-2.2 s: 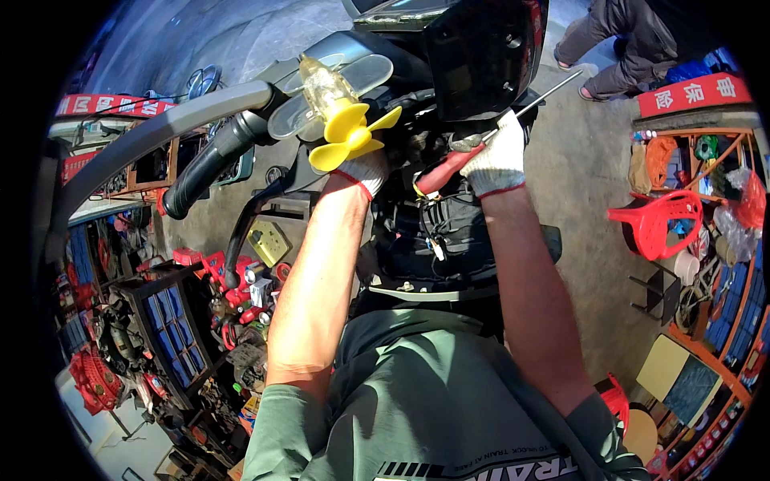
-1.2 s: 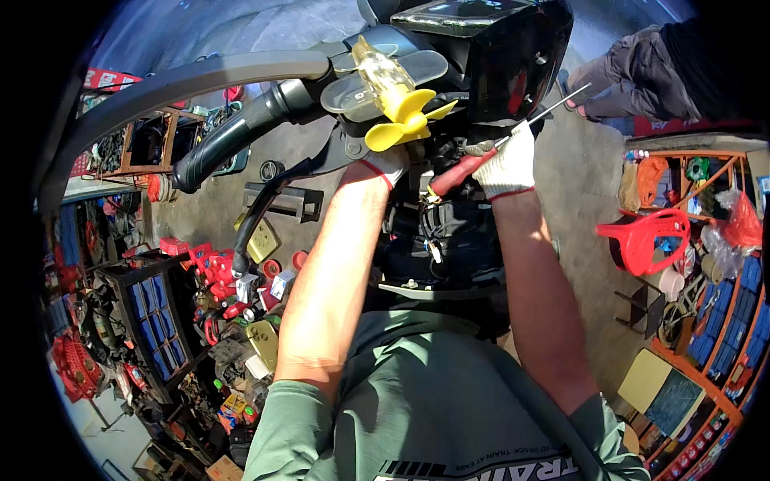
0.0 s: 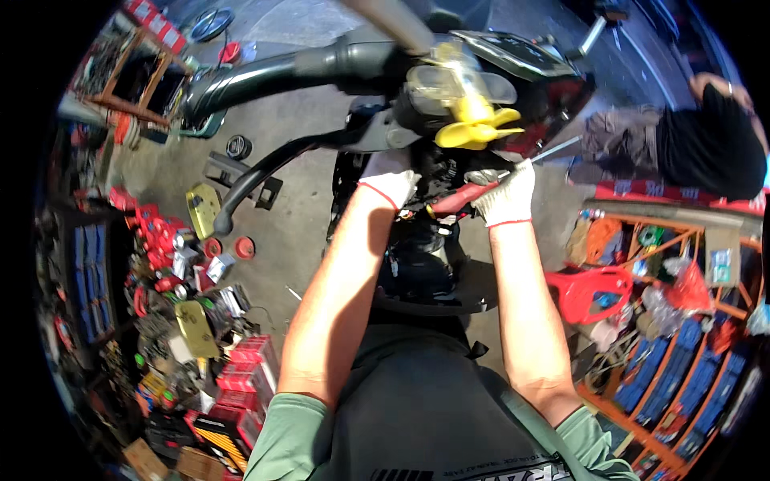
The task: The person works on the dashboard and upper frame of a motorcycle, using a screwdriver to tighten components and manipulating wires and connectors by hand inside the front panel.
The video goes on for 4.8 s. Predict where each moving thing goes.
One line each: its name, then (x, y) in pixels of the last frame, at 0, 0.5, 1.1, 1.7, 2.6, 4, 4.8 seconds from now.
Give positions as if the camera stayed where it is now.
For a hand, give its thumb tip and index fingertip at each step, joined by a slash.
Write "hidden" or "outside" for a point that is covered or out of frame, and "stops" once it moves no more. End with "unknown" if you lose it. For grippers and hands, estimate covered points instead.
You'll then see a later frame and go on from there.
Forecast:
left hand: (431, 142)/(428, 127) (468, 137)/(469, 126) (478, 133)/(453, 128) (458, 116)/(445, 116) (465, 108)/(441, 107) (473, 125)/(454, 111) (464, 125)/(458, 124)
right hand: (507, 148)/(504, 152) (542, 140)/(521, 131) (581, 161)/(563, 154) (567, 152)/(550, 143) (543, 136)/(533, 124) (531, 135)/(513, 124) unknown

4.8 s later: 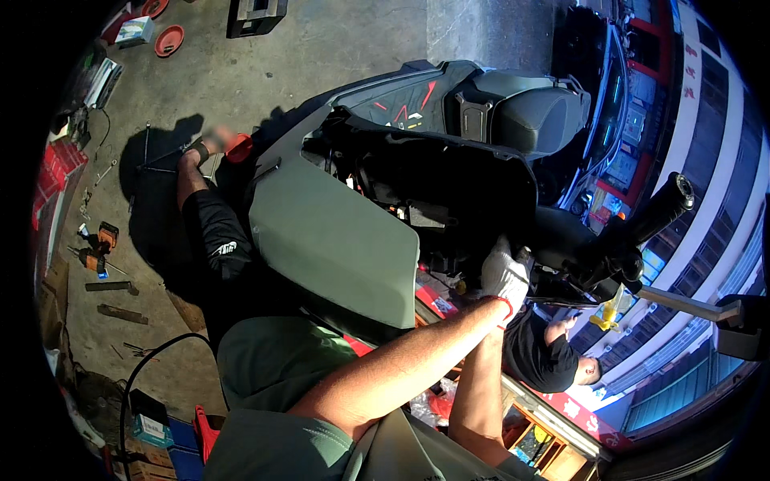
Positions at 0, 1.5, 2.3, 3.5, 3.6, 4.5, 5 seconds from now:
left hand: (526, 246)/(512, 232) (530, 232)/(500, 237) (496, 198)/(487, 207) (519, 192)/(513, 197) (518, 195)/(511, 197) (507, 178)/(505, 184) (514, 188)/(510, 184)

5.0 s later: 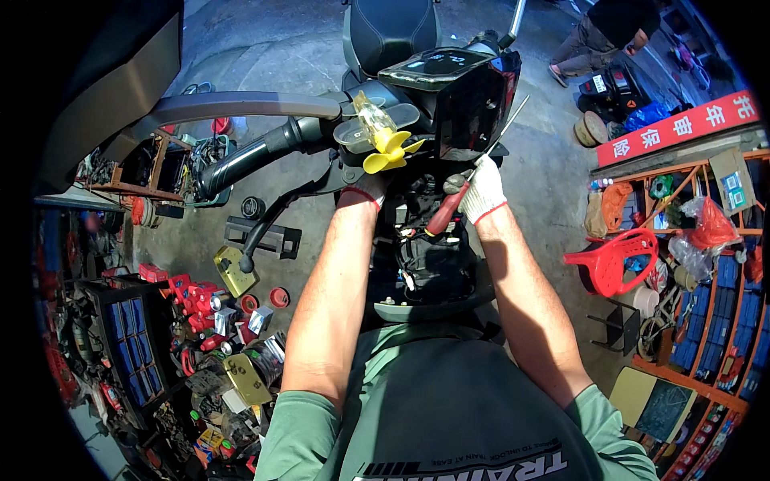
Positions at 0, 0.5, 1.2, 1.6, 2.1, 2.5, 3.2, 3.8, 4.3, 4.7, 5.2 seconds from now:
red-handled screwdriver: (468, 183) (462, 181) (471, 180) (471, 183) (479, 230) (525, 255) (515, 303) (512, 304) (527, 310) (557, 298) (472, 216)
left hand: (374, 139)/(383, 130) (371, 146)/(392, 145) (391, 162)/(405, 156) (403, 156)/(416, 150) (410, 147)/(419, 143) (409, 143)/(421, 138) (421, 140)/(427, 139) (441, 148)/(438, 145) (423, 143)/(427, 148) (416, 149)/(421, 151) (426, 155)/(441, 162)
right hand: (468, 149)/(465, 161) (466, 147)/(463, 164) (470, 150)/(469, 161) (467, 150)/(469, 161) (478, 211)/(473, 205) (529, 229)/(526, 224) (525, 289)/(522, 279) (518, 292)/(515, 283) (538, 294)/(527, 280) (564, 269)/(551, 265) (458, 193)/(450, 191)

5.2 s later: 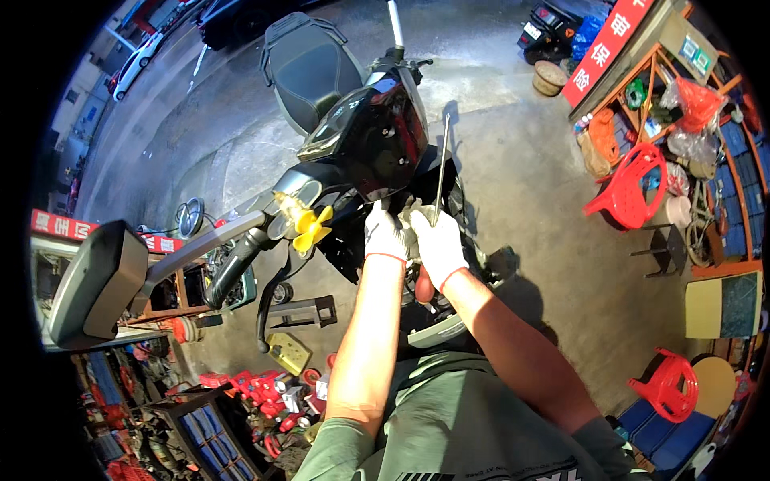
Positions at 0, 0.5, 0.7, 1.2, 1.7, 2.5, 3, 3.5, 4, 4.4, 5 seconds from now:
red-handled screwdriver: (434, 231) (430, 228) (449, 237) (434, 220) (427, 215) (431, 207) (430, 209) (426, 211) (426, 211) (426, 207) (422, 206)
left hand: (378, 195)/(394, 195) (382, 198)/(389, 192) (379, 196)/(381, 193) (370, 193)/(385, 190) (370, 202)/(383, 199) (371, 211)/(370, 212) (349, 219)/(351, 209) (336, 206)/(349, 205) (357, 206)/(364, 199) (364, 199)/(373, 197) (368, 189)/(383, 190)
right hand: (411, 217)/(405, 219) (414, 210)/(409, 210) (435, 208)/(429, 210) (417, 202)/(416, 195) (408, 199)/(413, 201) (413, 191)/(416, 187) (412, 192)/(417, 191) (408, 194)/(415, 194) stops

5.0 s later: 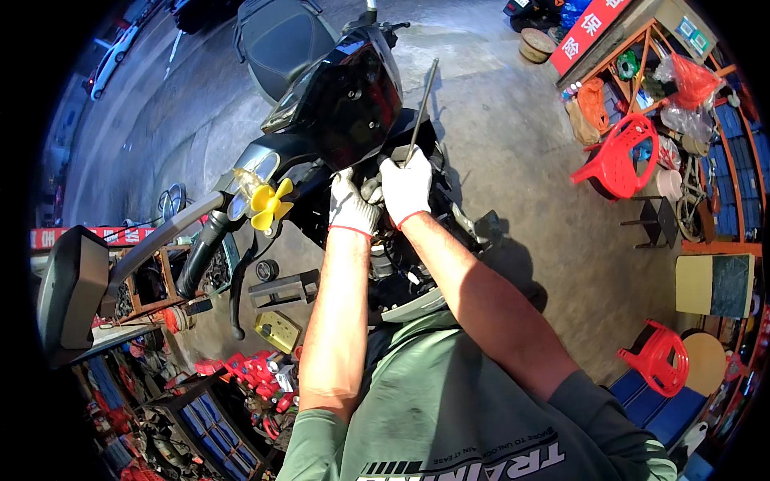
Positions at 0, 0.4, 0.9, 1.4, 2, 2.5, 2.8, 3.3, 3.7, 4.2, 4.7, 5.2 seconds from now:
red-handled screwdriver: (404, 171) (397, 171) (400, 171) (410, 171) (409, 172) (415, 171) (409, 174) (409, 175) (408, 175) (408, 175) (408, 169) (421, 184)
left hand: (346, 155)/(362, 155) (345, 157)/(359, 155) (342, 160)/(355, 157) (341, 158)/(355, 156) (350, 150)/(359, 153) (348, 152)/(358, 158) (350, 152)/(360, 158) (351, 149)/(363, 155) (352, 150)/(362, 156) (359, 148)/(369, 161) (361, 147)/(377, 159) (367, 155)/(379, 169)
right hand: (384, 158)/(394, 157) (381, 159)/(391, 160) (386, 159)/(393, 158) (393, 163)/(391, 151) (390, 168)/(390, 156) (384, 170)/(389, 166) (381, 168)/(385, 165) (380, 165)/(385, 163) (383, 163)/(388, 163) (381, 163)/(391, 172) (393, 159)/(392, 163) (403, 164)/(401, 163)

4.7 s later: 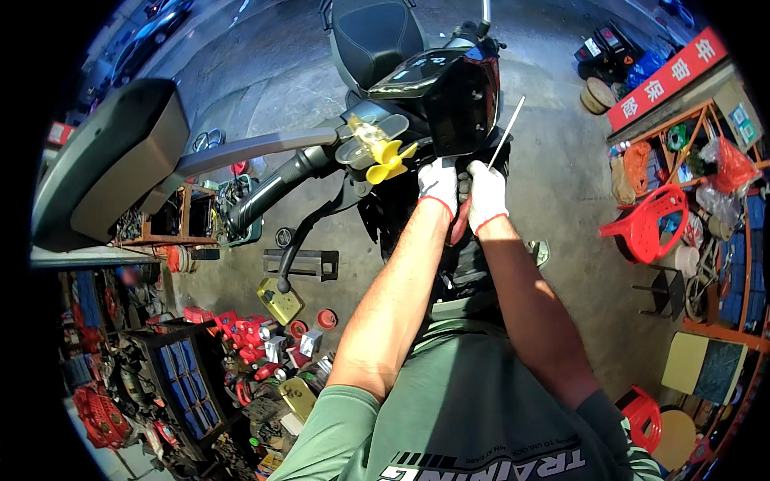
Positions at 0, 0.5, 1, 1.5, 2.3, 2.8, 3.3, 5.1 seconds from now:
red-handled screwdriver: (482, 179) (491, 196) (472, 186) (474, 186) (469, 186) (469, 186) (509, 210) (439, 131)
left hand: (448, 145)/(458, 161) (454, 153)/(460, 170) (422, 183)/(433, 176) (391, 164)/(404, 170) (391, 162)/(401, 164) (388, 159)/(399, 165) (421, 173)/(414, 179) (422, 160)/(430, 141)
right hand: (471, 166)/(470, 169) (480, 173)/(478, 171) (462, 168)/(460, 171) (464, 166)/(462, 169) (462, 166)/(462, 171) (461, 163)/(464, 170) (500, 179)/(496, 187) (425, 142)/(426, 129)

